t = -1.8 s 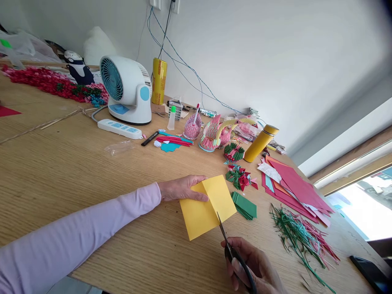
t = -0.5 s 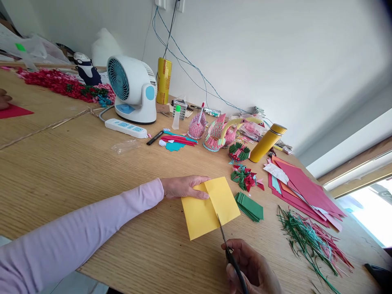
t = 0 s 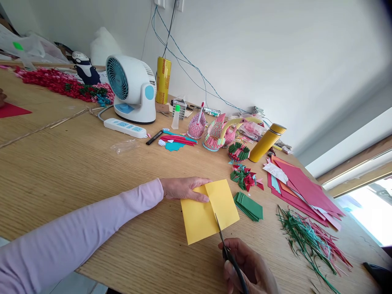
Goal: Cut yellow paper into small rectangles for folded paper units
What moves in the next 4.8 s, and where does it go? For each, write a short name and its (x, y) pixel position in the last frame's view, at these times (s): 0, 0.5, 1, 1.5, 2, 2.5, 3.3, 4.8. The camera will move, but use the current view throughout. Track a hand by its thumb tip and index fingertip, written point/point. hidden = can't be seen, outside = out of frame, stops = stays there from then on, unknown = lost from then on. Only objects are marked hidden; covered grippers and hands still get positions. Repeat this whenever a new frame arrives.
yellow paper sheet: (205, 213) (205, 214) (205, 215) (206, 217) (205, 219) stops
left hand: (213, 203)/(222, 194) (212, 204)/(221, 193) (211, 206)/(221, 194) (211, 208)/(223, 196) (212, 211)/(221, 200) (213, 213)/(222, 202) (219, 194)/(211, 202) (221, 194)/(215, 204)
right hand: (225, 263)/(219, 252) (222, 265)/(219, 253) (226, 263)/(236, 256) (219, 262)/(232, 258) (215, 263)/(234, 262) (214, 261)/(232, 262) (217, 250)/(232, 257) unknown

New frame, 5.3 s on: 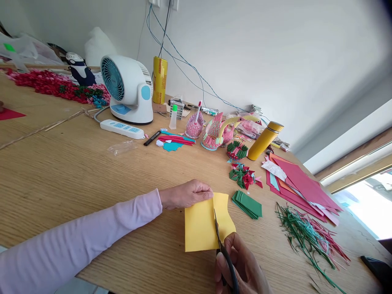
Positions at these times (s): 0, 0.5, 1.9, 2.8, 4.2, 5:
black-handled scissors: (222, 249) (222, 247) (222, 246) (221, 245) (222, 239) (221, 233)
yellow paper sheet: (204, 224) (203, 222) (203, 227) (203, 228) (202, 232) (200, 230)
left hand: (220, 196)/(212, 206) (220, 195)/(208, 205) (222, 199)/(204, 207) (221, 204)/(208, 212) (219, 204)/(225, 196) (218, 204)/(224, 193)
right hand: (216, 254)/(229, 260) (217, 252)/(229, 257) (216, 246)/(227, 254) (210, 251)/(226, 252) (215, 238)/(226, 247) (214, 231)/(223, 241)

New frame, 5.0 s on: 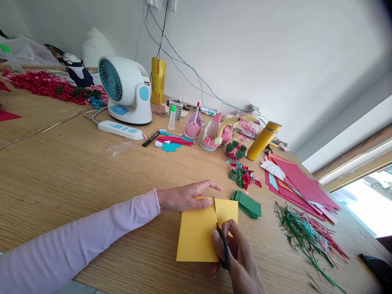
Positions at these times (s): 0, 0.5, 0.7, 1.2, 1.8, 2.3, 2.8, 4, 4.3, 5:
black-handled scissors: (220, 234) (226, 232) (237, 239) (233, 241) stops
yellow paper sheet: (200, 231) (197, 223) (206, 213) (215, 197) (220, 196) (218, 198) (218, 190) (217, 201) (222, 191) (216, 193)
left hand: (217, 204)/(223, 193) (213, 198)/(219, 186) (211, 190)/(217, 179) (212, 185)/(212, 177) (217, 195)/(214, 191) (219, 191)/(217, 196) (216, 188)/(210, 196) (204, 193)/(211, 192) (208, 195)/(213, 193) (218, 196)/(219, 195)
right hand: (214, 231)/(223, 242) (218, 235)/(231, 238) (237, 248)/(241, 243) (243, 244)/(237, 247) (235, 190)/(233, 198) (232, 191)/(233, 200) (228, 193)/(225, 199) (230, 202)/(228, 200) (229, 198)/(230, 201) (223, 201)/(222, 194)

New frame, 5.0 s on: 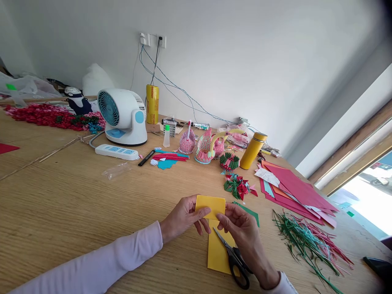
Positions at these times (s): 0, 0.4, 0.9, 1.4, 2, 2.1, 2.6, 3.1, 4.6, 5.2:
yellow paper sheet: (211, 207) (209, 212) (210, 221) (212, 214) (213, 212) (213, 213) (209, 209) (214, 205) (216, 211) (203, 203)
left hand: (212, 209)/(214, 208) (211, 208)/(208, 210) (213, 211)/(212, 219) (220, 223)/(210, 209) (219, 219)/(210, 210) (218, 222)/(210, 213) (206, 196)/(199, 201) (212, 210)/(207, 218) (202, 195)/(207, 214) (203, 202)/(208, 201)
right hand: (217, 215)/(217, 207) (217, 215)/(215, 214) (221, 211)/(221, 223) (221, 210)/(221, 220) (224, 211)/(223, 222) (224, 211)/(224, 222) (217, 215)/(222, 228) (220, 211)/(222, 216) (232, 207)/(227, 214) (237, 250)/(233, 246)

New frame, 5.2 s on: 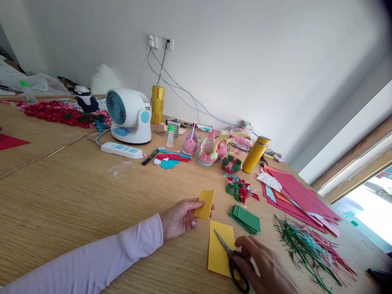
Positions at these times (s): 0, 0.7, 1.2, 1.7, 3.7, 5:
black-handled scissors: (232, 256) (233, 240) (210, 240) (212, 233) (220, 241) (219, 244)
yellow paper sheet: (205, 204) (195, 197) (196, 197) (200, 201) (206, 209) (208, 210)
left hand: (205, 203)/(210, 203) (196, 187)/(203, 192) (194, 188)/(202, 190) (201, 194)/(206, 196) (211, 223)/(217, 217) (211, 204)/(215, 203)
right hand: (238, 253)/(234, 250) (242, 252)/(230, 230) (216, 247)/(202, 247) (221, 237)/(208, 241) (228, 247)/(219, 245) (218, 247)/(227, 252)

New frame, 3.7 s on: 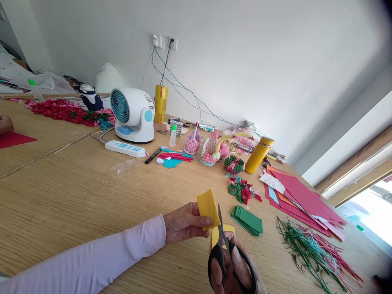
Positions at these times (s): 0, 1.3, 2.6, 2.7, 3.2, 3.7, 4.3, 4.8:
yellow paper sheet: (208, 209) (211, 210) (211, 218) (211, 219) (210, 218) (209, 217) (207, 215) (207, 220)
left hand: (213, 223)/(219, 217) (214, 204)/(218, 202) (216, 213)/(219, 213) (216, 214)/(218, 213) (218, 214)/(219, 214) (216, 214)/(217, 213) (215, 211)/(215, 203) (218, 215)/(218, 209)
right hand: (230, 247)/(221, 245) (220, 247)/(229, 252) (211, 248)/(222, 266) (212, 247)/(221, 266) (211, 245)/(222, 262) (209, 243)/(221, 258) (212, 242)/(216, 262) (212, 237)/(216, 255)

